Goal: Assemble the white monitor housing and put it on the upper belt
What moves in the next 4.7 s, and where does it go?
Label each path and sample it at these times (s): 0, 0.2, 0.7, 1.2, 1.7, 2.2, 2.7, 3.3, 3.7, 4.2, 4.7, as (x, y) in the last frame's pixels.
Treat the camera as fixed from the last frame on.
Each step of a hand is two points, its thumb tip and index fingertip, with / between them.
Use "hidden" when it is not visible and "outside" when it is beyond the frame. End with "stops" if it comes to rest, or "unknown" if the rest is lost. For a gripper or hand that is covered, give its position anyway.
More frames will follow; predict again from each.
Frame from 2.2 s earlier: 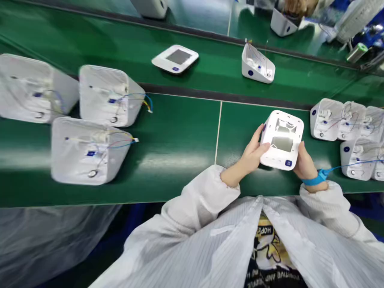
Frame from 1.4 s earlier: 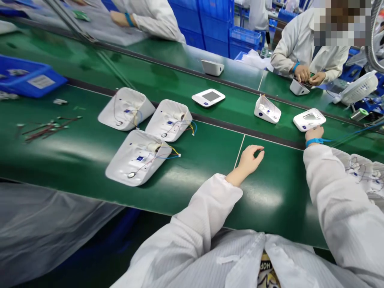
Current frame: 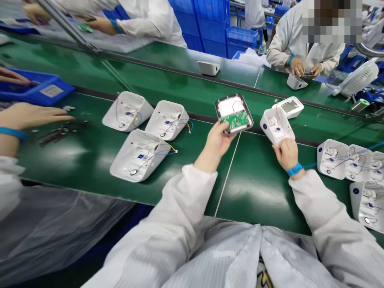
white display panel with circuit board: (234, 114) (241, 150) (252, 196) (255, 185) (254, 184) (251, 182) (258, 180) (258, 182) (260, 181) (269, 191) (261, 180)
white housing base with wires: (277, 126) (292, 170) (299, 188) stops
left hand: (230, 122)/(229, 118) (234, 161)/(231, 154) (244, 183)/(250, 171) (238, 169)/(267, 174) (253, 193)/(266, 174) (255, 206)/(262, 186) (260, 207)/(264, 195) (255, 204)/(269, 189) (260, 205)/(274, 190) unknown
right hand: (274, 145)/(277, 150) (275, 187)/(280, 195) (266, 197)/(271, 204) (295, 206)/(301, 213) (292, 231)/(287, 229) (270, 195)/(268, 197) (259, 197)/(260, 201) (262, 195)/(262, 200) (264, 194)/(263, 200) (263, 195)/(263, 180) (307, 171)/(303, 170)

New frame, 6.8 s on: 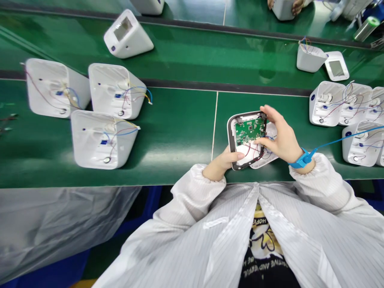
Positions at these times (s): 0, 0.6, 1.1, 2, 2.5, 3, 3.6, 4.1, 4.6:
white display panel with circuit board: (247, 139) (260, 127) (244, 127) (245, 128) (250, 127) (251, 127) (251, 128) (257, 128) (276, 138)
left hand: (245, 155)/(257, 137) (262, 159)/(256, 111) (253, 162)/(248, 122) (243, 153)/(252, 127) (246, 151)/(254, 127) (248, 154)/(256, 128) (249, 155)/(252, 122) (258, 158)/(258, 123) (270, 162)/(272, 127)
right hand: (253, 142)/(259, 108) (262, 133)/(253, 130) (258, 132)/(261, 133) (257, 131)/(256, 134) (259, 130)/(257, 136) (256, 129)/(259, 136) (257, 142)/(257, 142) (258, 142)/(262, 144) unknown

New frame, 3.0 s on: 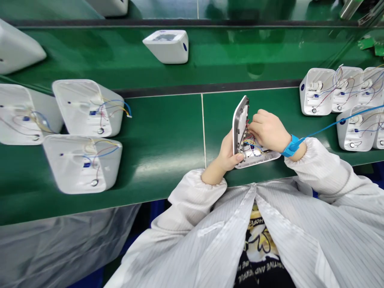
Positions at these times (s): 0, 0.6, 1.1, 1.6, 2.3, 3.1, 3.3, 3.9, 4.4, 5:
white display panel with circuit board: (241, 128) (241, 129) (247, 129) (268, 136) (264, 148) (253, 137) (251, 140) (260, 135) (259, 134) (269, 138)
left hand: (241, 157)/(247, 128) (241, 157)/(241, 121) (251, 161)/(247, 123) (265, 161)/(262, 125) (260, 173)/(263, 137) (262, 147)/(238, 119) (246, 109)/(230, 90) (252, 108)/(243, 102) (272, 125)/(264, 102) (275, 159)/(269, 123)
right hand: (247, 128)/(252, 135) (249, 143)/(249, 143) (251, 141)/(255, 143) unknown

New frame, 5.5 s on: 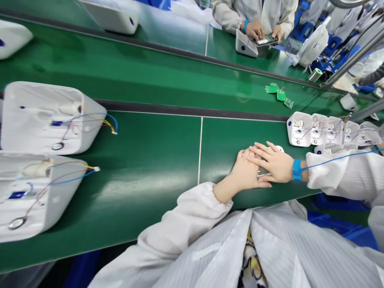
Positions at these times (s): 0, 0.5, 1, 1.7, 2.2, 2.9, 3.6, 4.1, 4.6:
white display panel with circuit board: (267, 162) (269, 162) (271, 168) (272, 165) (273, 164) (274, 178) (247, 147) (257, 131) (265, 85)
white housing base with wires: hidden hidden hidden hidden (273, 152) (276, 168) (262, 145) (263, 118) (264, 95)
left hand: (272, 185)/(266, 152) (272, 182)/(267, 149) (270, 182)/(267, 150) (268, 181)/(265, 147) (271, 181)/(270, 152) (266, 182)/(265, 160) (240, 137)/(250, 143) (242, 138)/(247, 140) (252, 147)/(253, 145)
right hand: (257, 181)/(247, 157) (258, 176)/(249, 155) (257, 167)/(249, 147) (249, 134)/(247, 122) (276, 154)/(278, 139) (278, 184)/(292, 157) (252, 172)/(263, 152) (264, 147)/(264, 140) (267, 102)/(264, 104)

